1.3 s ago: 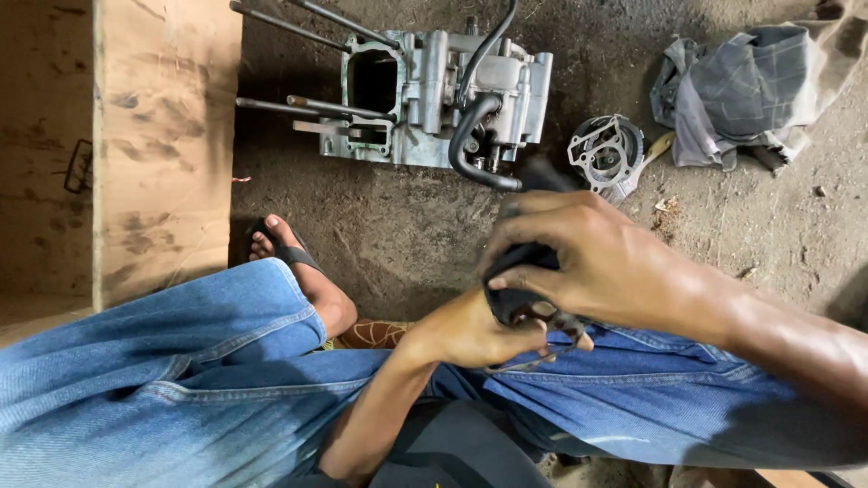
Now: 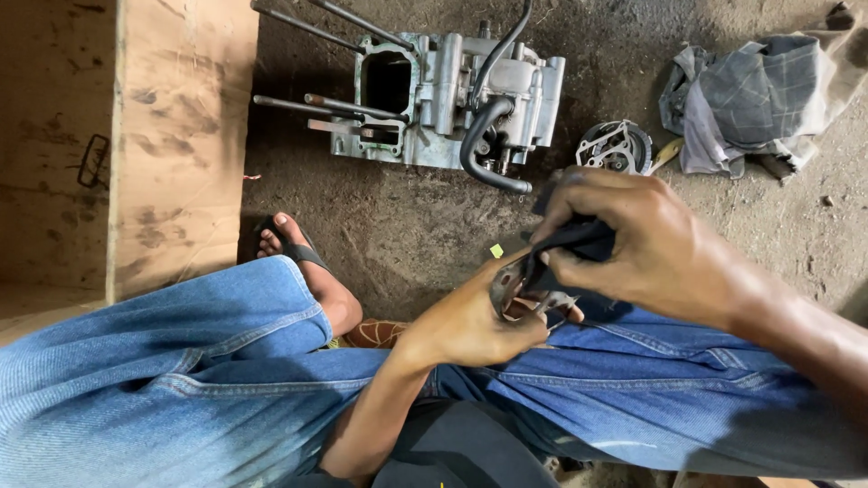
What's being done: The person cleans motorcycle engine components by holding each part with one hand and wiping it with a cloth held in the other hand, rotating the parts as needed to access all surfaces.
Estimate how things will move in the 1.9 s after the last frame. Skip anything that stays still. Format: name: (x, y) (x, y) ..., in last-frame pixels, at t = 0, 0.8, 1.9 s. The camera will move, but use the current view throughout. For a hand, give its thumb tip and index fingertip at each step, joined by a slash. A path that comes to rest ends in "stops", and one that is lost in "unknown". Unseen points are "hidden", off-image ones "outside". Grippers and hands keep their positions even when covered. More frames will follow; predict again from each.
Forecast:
black cloth: (575, 244) (626, 208) (626, 256)
metal engine part with holes: (532, 298) (510, 270) (483, 255)
left hand: (546, 330)/(564, 277) (518, 297)/(552, 209) (460, 244)/(506, 191)
right hand: (559, 254)/(555, 237) (639, 168)/(652, 136) (621, 250)/(623, 221)

